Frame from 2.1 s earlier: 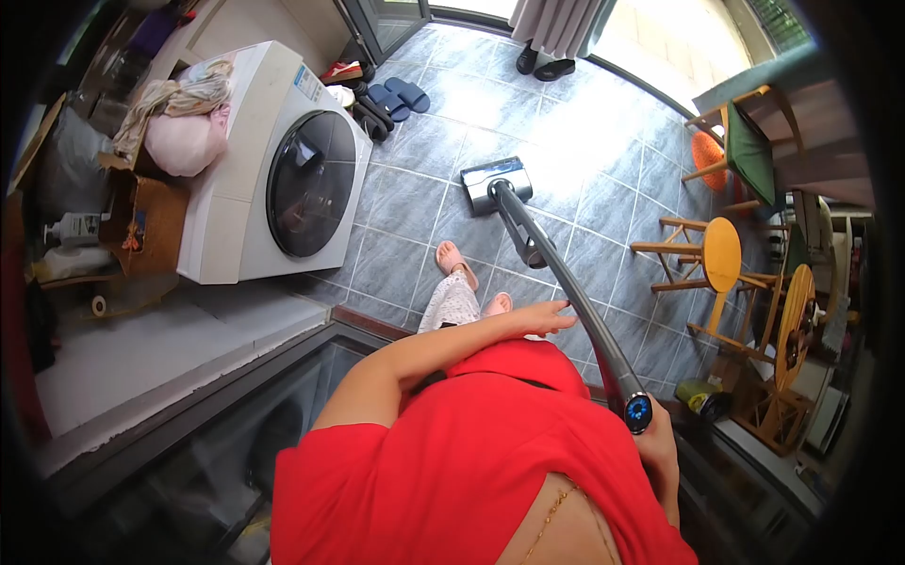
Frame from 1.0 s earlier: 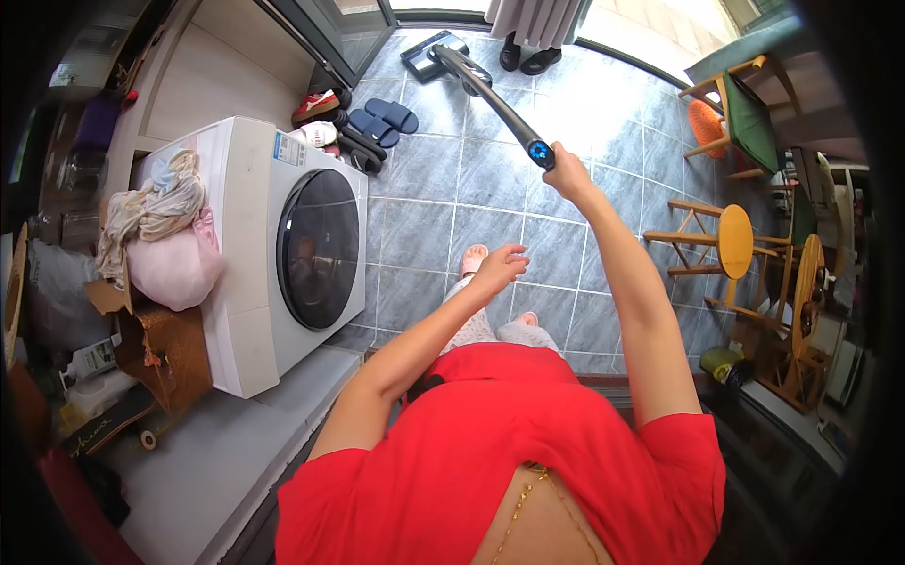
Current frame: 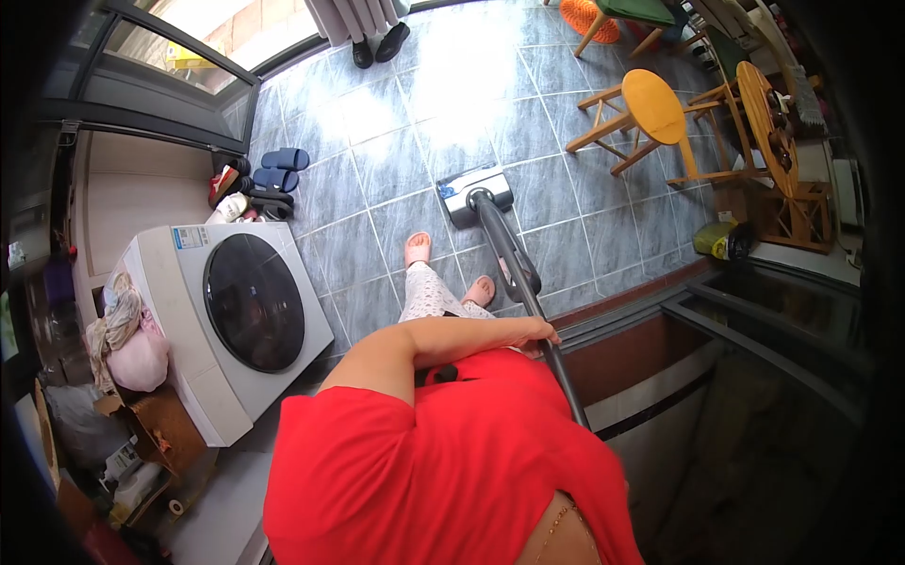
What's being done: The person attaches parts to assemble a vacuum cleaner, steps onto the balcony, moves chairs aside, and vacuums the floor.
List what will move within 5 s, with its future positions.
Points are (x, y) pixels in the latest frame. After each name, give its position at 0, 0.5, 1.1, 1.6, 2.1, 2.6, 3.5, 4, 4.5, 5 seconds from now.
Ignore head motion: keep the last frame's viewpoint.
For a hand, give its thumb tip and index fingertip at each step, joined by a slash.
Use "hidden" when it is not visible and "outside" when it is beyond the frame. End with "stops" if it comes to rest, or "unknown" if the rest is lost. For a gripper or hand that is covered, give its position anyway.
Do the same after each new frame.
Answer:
gray stick vacuum cleaner: (520, 282) (463, 90) (488, 113) (561, 270) (527, 84) (529, 23) (653, 284) (646, 178) (571, 23) (585, 12)
left hand: (561, 337)/(551, 345) (512, 143)/(522, 156) (532, 153)/(539, 170) (582, 306)/(576, 310) (554, 115)/(550, 125) (547, 47)/(546, 58) (648, 327)/(643, 333) (640, 220)/(635, 229) (573, 54)/(564, 58) (579, 55)/(566, 68)
right hand: (586, 484)/(598, 474) (534, 217)/(537, 209) (596, 253)/(603, 241) (610, 469)/(630, 459) (585, 207)/(590, 196) (571, 93)/(575, 84) (692, 462)/(703, 454) (717, 336)/(725, 331) (618, 90)/(624, 88) (584, 82)/(592, 82)

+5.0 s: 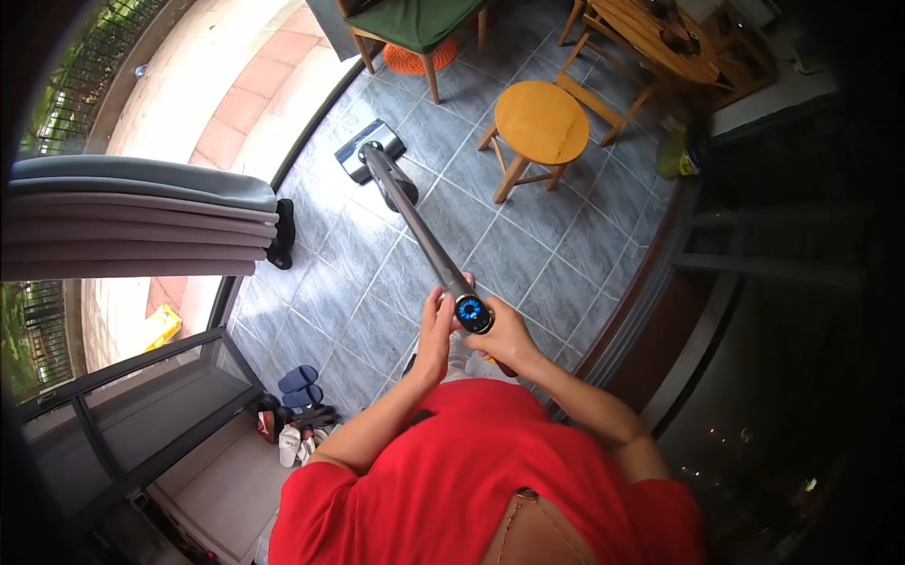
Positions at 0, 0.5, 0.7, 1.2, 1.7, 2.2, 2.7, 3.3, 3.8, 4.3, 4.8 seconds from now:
gray stick vacuum cleaner: (407, 212) (375, 191) (369, 174) (390, 167) (379, 220) (342, 316) (319, 375) (360, 239) (452, 89) (489, 18) outside
small round wooden stool: (539, 126) (539, 126) (539, 126) (540, 127) (566, 233) (586, 356) (602, 347) stops
left hand: (444, 293)/(443, 287) (435, 302)/(433, 280) (435, 300)/(422, 281) (462, 290)/(446, 284) (431, 357)/(423, 353) (357, 467)/(354, 459) (290, 540)/(288, 524) (269, 410)/(270, 387) (366, 192)/(363, 178) (462, 82)/(458, 75) (466, 6)/(468, 2)
right hand: (470, 337)/(476, 317) (452, 301)/(439, 270) (484, 218)/(477, 212) (547, 154)/(540, 156) (587, 270)/(583, 269) (536, 357)/(540, 356) (307, 392)/(312, 393) (342, 253)/(346, 257) (434, 105)/(438, 113) (473, 31)/(476, 41) outside

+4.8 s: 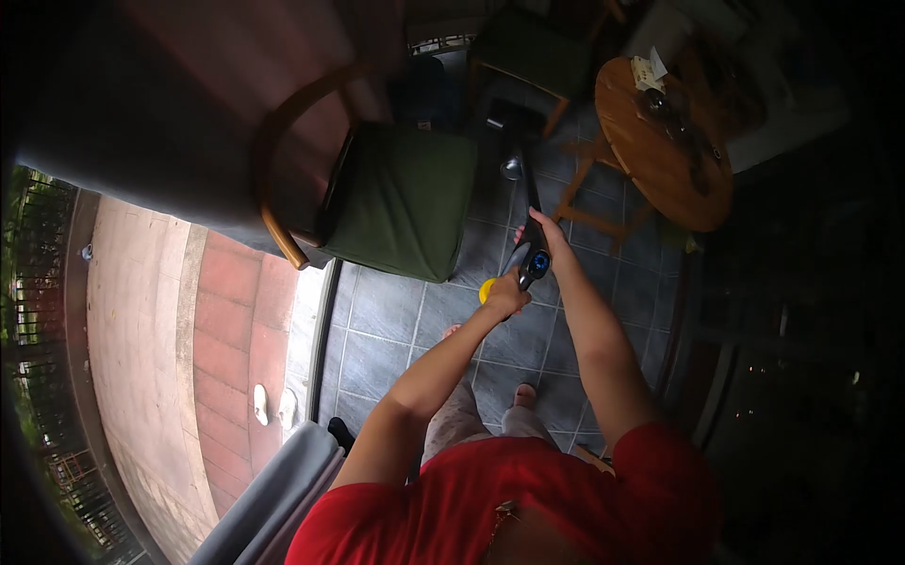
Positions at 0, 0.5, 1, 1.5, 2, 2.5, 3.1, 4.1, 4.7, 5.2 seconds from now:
gray stick vacuum cleaner: (530, 191) (522, 209) (521, 183) (521, 197) (554, 375) (524, 530) (557, 497) (608, 388) (604, 419) (546, 548)
left hand: (526, 299)/(520, 277) (532, 350)/(520, 335) (537, 278)/(524, 274) (530, 325)/(516, 293) (523, 431)/(527, 420) (525, 549)/(516, 556) (550, 510)/(548, 502) (596, 412)/(591, 382) (593, 457)/(587, 433) outside
right hand: (529, 207)/(524, 220) (520, 269)/(521, 269) (513, 210)/(517, 206) (520, 234)/(519, 245) (553, 455)/(555, 456) outside outside (593, 459)/(585, 464) (582, 489)/(581, 489) outside

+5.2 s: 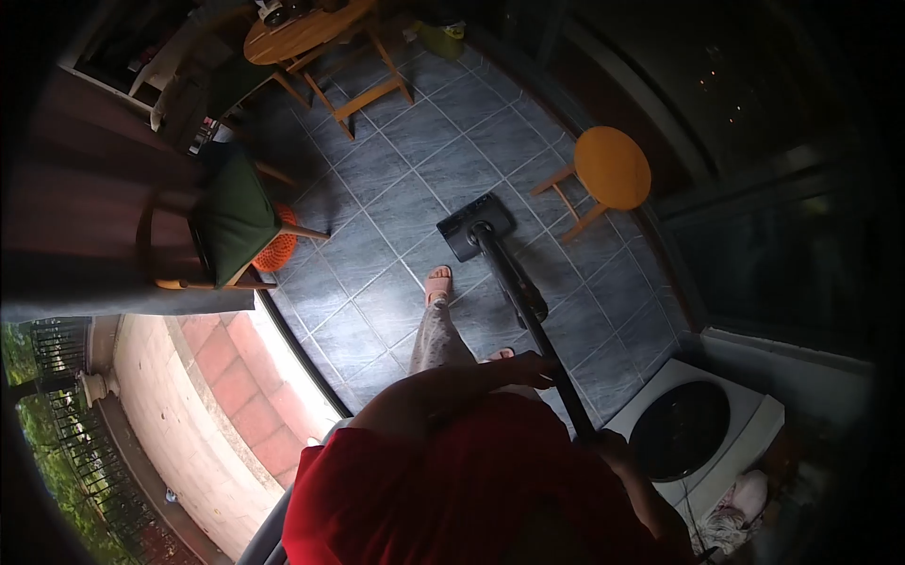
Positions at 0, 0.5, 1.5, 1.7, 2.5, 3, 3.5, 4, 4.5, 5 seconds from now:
gray stick vacuum cleaner: (529, 318) (546, 329) (462, 52) (465, 35) (486, 47) (494, 68) (500, 69) (535, 120) (641, 207) (713, 329)
small round wooden stool: (608, 169) (608, 169) (608, 169) (608, 169) (605, 165) (606, 174) (449, 166) (379, 214) (370, 214) (370, 214)
left hand: (553, 378)/(558, 372) (554, 375)/(556, 369) (464, 149)/(465, 154) (474, 156)/(478, 160) (580, 162)/(564, 158) (579, 172)/(574, 169) (409, 166)/(410, 167) (393, 249)/(389, 260) (657, 222)/(646, 230) (734, 388)/(730, 392)
right hand: (579, 444)/(588, 444) (589, 445)/(587, 448) (477, 67)/(486, 80) (482, 51)/(489, 61) (504, 55)/(511, 67) (507, 76)/(516, 86) (515, 76)/(524, 86) (591, 171)/(596, 173) (710, 284)/(712, 288) (753, 432)/(751, 430)

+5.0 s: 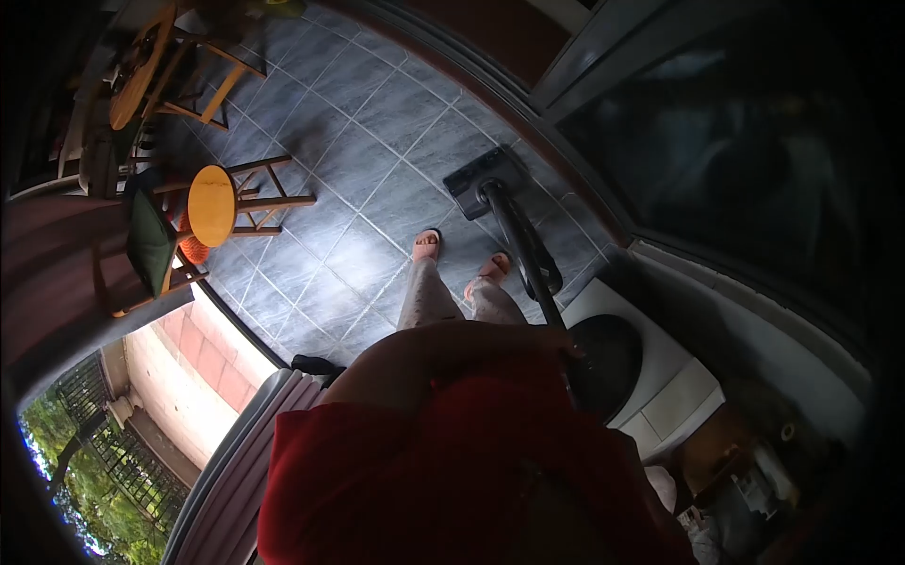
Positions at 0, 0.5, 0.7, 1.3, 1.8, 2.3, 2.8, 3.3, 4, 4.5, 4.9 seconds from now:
gray stick vacuum cleaner: (532, 271) (530, 230) (496, 175) (341, 41) outside outside outside outside outside outside outside
left hand: (574, 360)/(572, 362) (579, 296)/(576, 306) (550, 221)/(548, 237) (360, 55)/(373, 69) (285, 88)/(301, 97) (231, 93)/(240, 93) (147, 89)/(156, 89) (149, 95)/(152, 93) (150, 94)/(153, 97) (155, 87)/(158, 91) (170, 66)/(164, 74)
right hand: (595, 436)/(601, 429) (601, 388)/(604, 384) (580, 310)/(585, 315) (373, 59)/(383, 69) outside outside outside outside outside outside outside

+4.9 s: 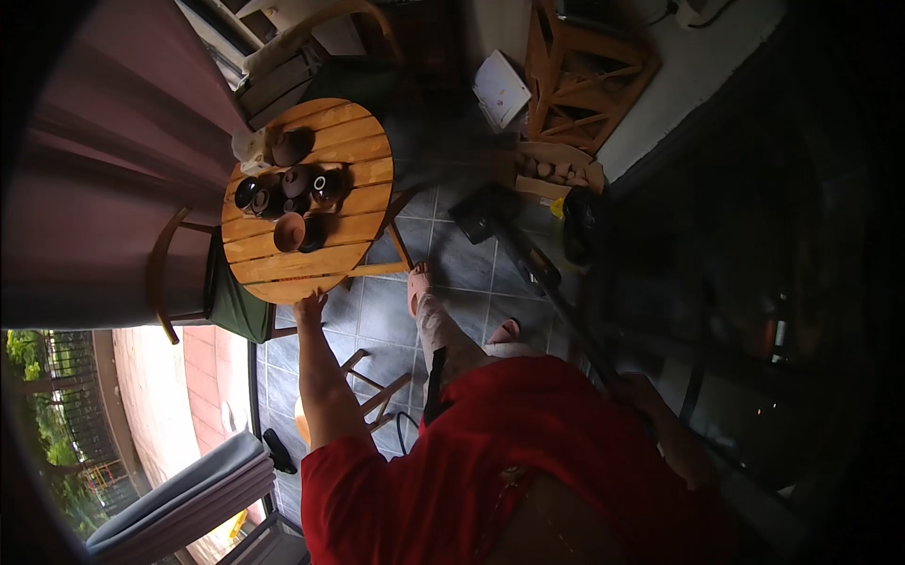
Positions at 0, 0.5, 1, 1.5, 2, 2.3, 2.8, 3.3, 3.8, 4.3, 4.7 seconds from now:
gray stick vacuum cleaner: (554, 297) (498, 231) (431, 197) (452, 249) (469, 213) (463, 248) (494, 222) (504, 240) (496, 340) (443, 513) (450, 526)
left hand: (327, 296)/(315, 290) (327, 288)/(312, 301) (448, 306)/(430, 273) (431, 398)/(419, 349) (444, 332)/(440, 286) (433, 381)/(429, 330) (477, 346)/(468, 297) (504, 381)/(486, 339) (478, 472)/(465, 439) outside outside
right hand: (608, 386)/(611, 389) (521, 275)/(523, 284) (442, 208)/(436, 223) (447, 297)/(440, 309) (471, 235)/(458, 250) (461, 282)/(450, 296) (494, 240)/(484, 255) (495, 252)/(493, 262) (483, 344)/(484, 347) (421, 513)/(424, 513) (424, 523)/(425, 521)

